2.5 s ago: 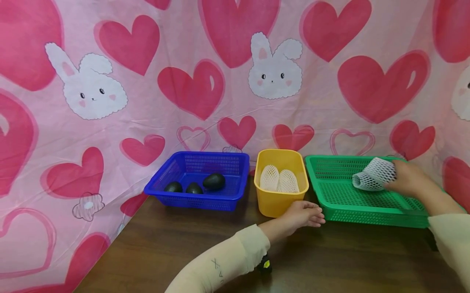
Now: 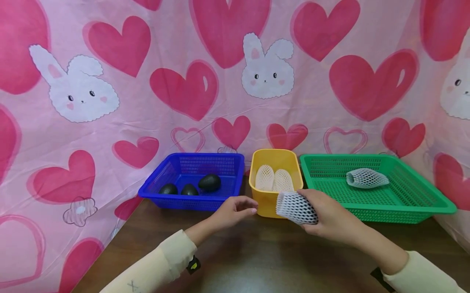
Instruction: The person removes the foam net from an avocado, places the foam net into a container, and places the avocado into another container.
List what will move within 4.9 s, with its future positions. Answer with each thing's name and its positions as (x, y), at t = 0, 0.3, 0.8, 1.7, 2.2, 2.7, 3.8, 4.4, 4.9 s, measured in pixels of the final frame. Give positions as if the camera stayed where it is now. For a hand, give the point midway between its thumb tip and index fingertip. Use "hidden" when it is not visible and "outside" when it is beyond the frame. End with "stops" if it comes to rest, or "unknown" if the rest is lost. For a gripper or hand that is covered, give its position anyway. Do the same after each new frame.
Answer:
dark green avocado: (303, 209) (292, 217) (281, 227) (276, 233) (277, 233) (278, 232) (277, 232) (276, 231) (273, 230)
white foam net: (297, 208) (287, 216) (276, 226) (271, 233) (273, 232) (275, 231) stops
left hand: (257, 210) (255, 213) (255, 220) (257, 230) (258, 229) (261, 224) (267, 230) (267, 234) (266, 234)
right hand: (299, 211) (289, 219) (279, 229) (275, 236) (277, 234) (283, 235) (280, 236) (280, 235) (282, 239)

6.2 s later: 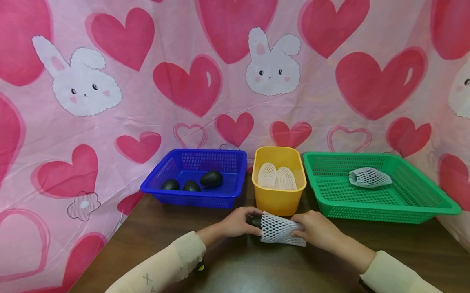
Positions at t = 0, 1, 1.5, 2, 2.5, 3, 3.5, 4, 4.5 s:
dark green avocado: (264, 224) (257, 222) (253, 220) stops
white foam net: (283, 230) (295, 225) (297, 220) (296, 207) (304, 168) (293, 155) (287, 157) (287, 162) (284, 166)
left hand: (264, 226) (257, 222) (252, 220) stops
right hand: (292, 235) (307, 228) (310, 223) (310, 211) (315, 174) (303, 161) (295, 163) (291, 167) (288, 170)

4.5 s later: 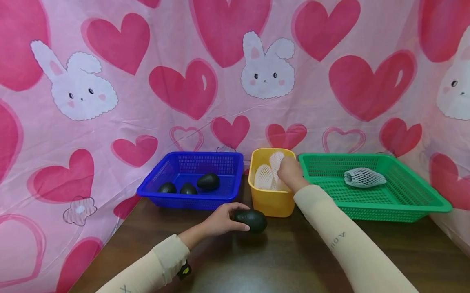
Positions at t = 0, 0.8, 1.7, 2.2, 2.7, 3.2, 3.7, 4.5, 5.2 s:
dark green avocado: (250, 221) (249, 219) (248, 217) (241, 209) (226, 189) (214, 175) (209, 176) (211, 183) (213, 189)
left hand: (250, 221) (249, 220) (247, 217) (240, 207) (225, 187) (212, 175) (208, 175) (211, 184) (212, 190)
right hand: (284, 171) (283, 174) (279, 168) (280, 159) (272, 157) (258, 172) (239, 192) (233, 198) (232, 195)

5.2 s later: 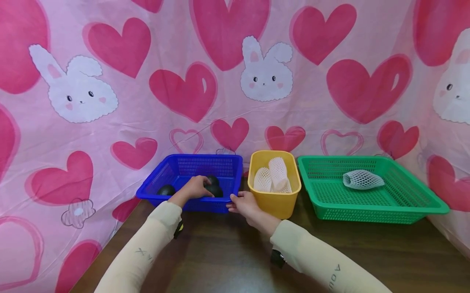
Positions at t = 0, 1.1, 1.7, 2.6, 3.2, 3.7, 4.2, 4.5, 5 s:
left hand: (211, 192) (208, 192) (206, 192) (207, 189) (214, 187) (228, 187) (252, 199) (269, 207) (291, 213)
right hand: (231, 197) (232, 197) (232, 197) (233, 197) (240, 200) (262, 189) (291, 178) (307, 173) (333, 170)

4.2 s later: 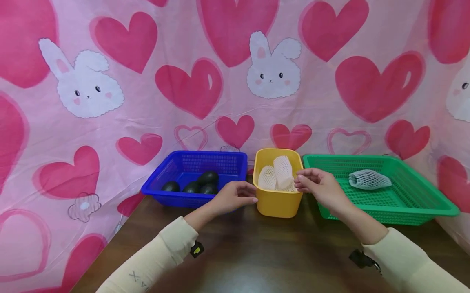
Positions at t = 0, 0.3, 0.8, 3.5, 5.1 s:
left hand: (258, 197) (275, 206) (297, 212) (327, 205) (328, 205)
right hand: (298, 177) (314, 173) (341, 170) unknown

